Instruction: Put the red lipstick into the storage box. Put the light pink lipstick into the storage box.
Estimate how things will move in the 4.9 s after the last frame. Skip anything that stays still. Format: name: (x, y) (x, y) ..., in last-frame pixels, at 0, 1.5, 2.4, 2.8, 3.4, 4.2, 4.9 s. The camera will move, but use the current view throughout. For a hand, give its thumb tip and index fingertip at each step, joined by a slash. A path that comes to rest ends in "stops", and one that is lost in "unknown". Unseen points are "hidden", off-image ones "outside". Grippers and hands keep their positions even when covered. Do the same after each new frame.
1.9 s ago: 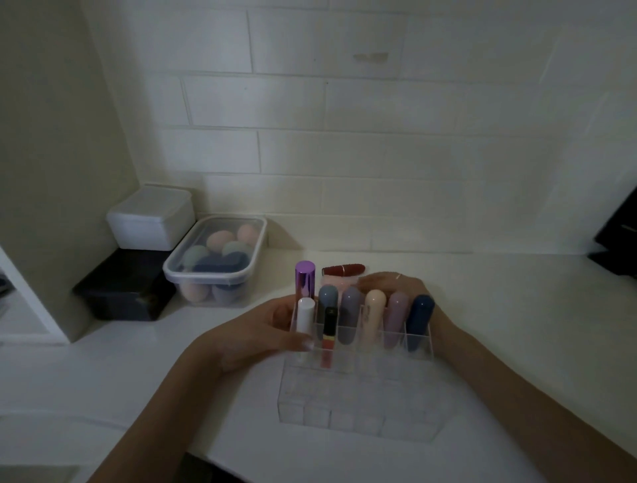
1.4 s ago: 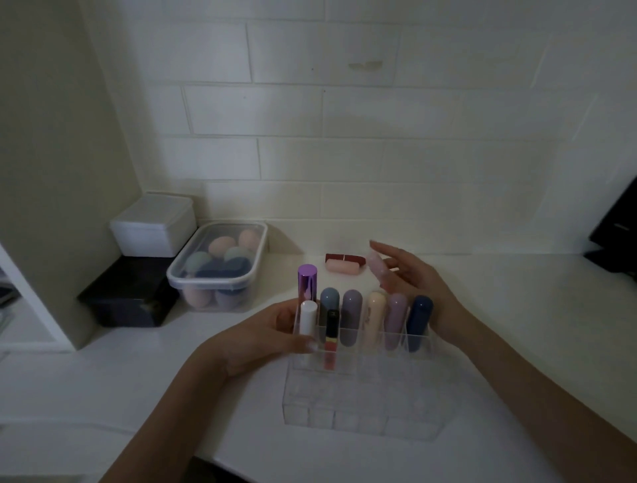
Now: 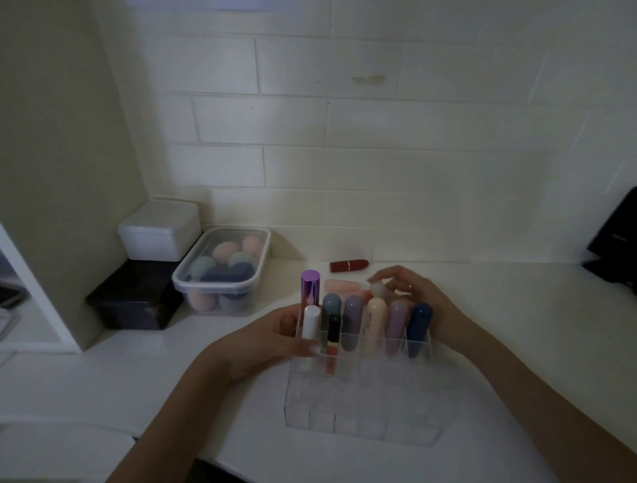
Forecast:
clear lipstick storage box: (363, 388) (362, 387) (360, 390) (352, 404) (334, 430) (335, 427) (337, 425)
dark red lipstick: (348, 266) (364, 264) (341, 366) (326, 377) stops
small white bottle: (380, 291) (373, 311) stops
left hand: (325, 346)/(343, 321) (324, 349)/(341, 321) (323, 354)/(342, 322) (313, 364)/(335, 330) (303, 378)/(333, 343) (306, 372)/(328, 343) (306, 374)/(324, 340)
right hand: (373, 297)/(368, 299) (380, 256)/(379, 242) (348, 331)/(357, 325) (392, 289)/(375, 273) (347, 348)/(329, 340) (376, 267)/(362, 256) (361, 312)/(365, 303)

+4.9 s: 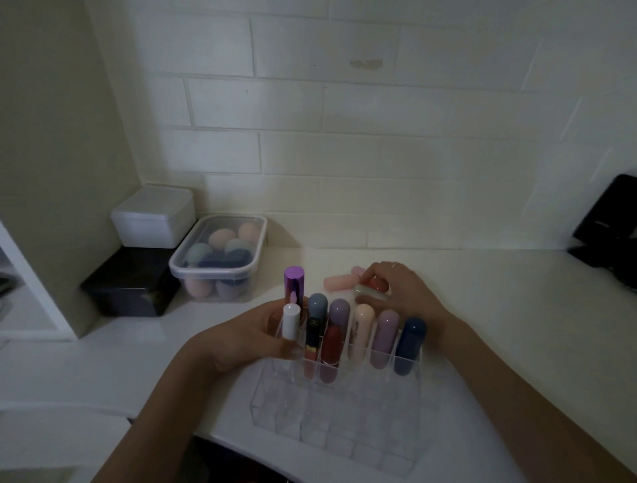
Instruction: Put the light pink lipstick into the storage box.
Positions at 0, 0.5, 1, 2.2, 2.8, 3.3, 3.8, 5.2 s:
clear lipstick storage box: (338, 402) (347, 388) (346, 384) (347, 385) (341, 391) (342, 389) (342, 389) (342, 381)
pink and coral lipstick: (369, 279) (375, 272) (394, 257) (362, 349) (356, 350) stops
light pink lipstick: (341, 282) (341, 282) (341, 282) (341, 282) (341, 282) (341, 282) (341, 282) (441, 293)
left hand: (308, 355)/(325, 322) (316, 341)/(337, 310) (314, 339)/(336, 309) (319, 338)/(337, 307) (314, 348)/(335, 312) (310, 347)/(328, 315) (310, 345)/(331, 312) (309, 343)/(328, 318)
right hand: (358, 296)/(362, 288) (366, 267)/(369, 278) (389, 246)/(374, 244) (354, 339)/(364, 331) (344, 290)/(333, 299) (381, 287)/(367, 278) (355, 265)/(343, 243) (441, 284)/(457, 264)

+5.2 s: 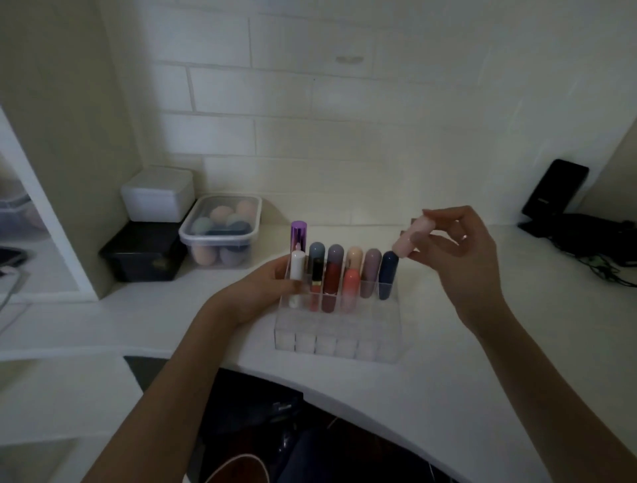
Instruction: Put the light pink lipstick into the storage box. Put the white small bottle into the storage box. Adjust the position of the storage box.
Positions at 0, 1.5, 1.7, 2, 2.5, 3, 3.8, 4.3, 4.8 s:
clear lipstick storage box: (337, 319) (337, 323) (336, 323) (336, 322) (335, 318) (334, 319) (336, 318) (336, 317) (330, 268)
light pink lipstick: (413, 236) (367, 295) stops
small white bottle: hidden hidden hidden hidden (407, 262) (425, 250) (386, 295) stops
left hand: (309, 290)/(324, 270) (310, 289)/(325, 268) (310, 291)/(326, 268) (307, 293)/(324, 269) (306, 293)/(323, 272) (306, 292)/(323, 274) (310, 298)/(319, 263) (301, 343)/(294, 268) (295, 281)/(284, 272)

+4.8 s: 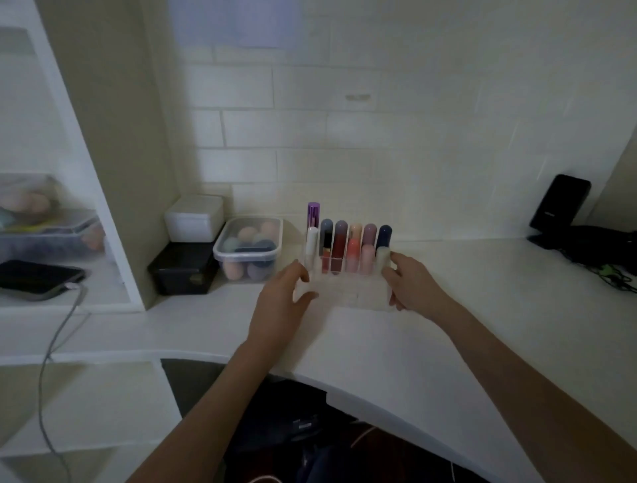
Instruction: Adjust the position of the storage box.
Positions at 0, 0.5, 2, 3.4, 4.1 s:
clear lipstick storage box: (346, 279) (325, 249) (320, 245) stops
black-capped lip gloss: (326, 250) (326, 250) (301, 222) stops
left hand: (316, 290)/(305, 283) (305, 284)/(315, 266) (299, 276)/(310, 260) (301, 283)/(310, 261) (299, 288)/(310, 260)
right hand: (383, 264)/(376, 265) (355, 237)/(347, 237) (299, 214)/(304, 209) (324, 219)/(321, 214) (344, 207)/(342, 200)

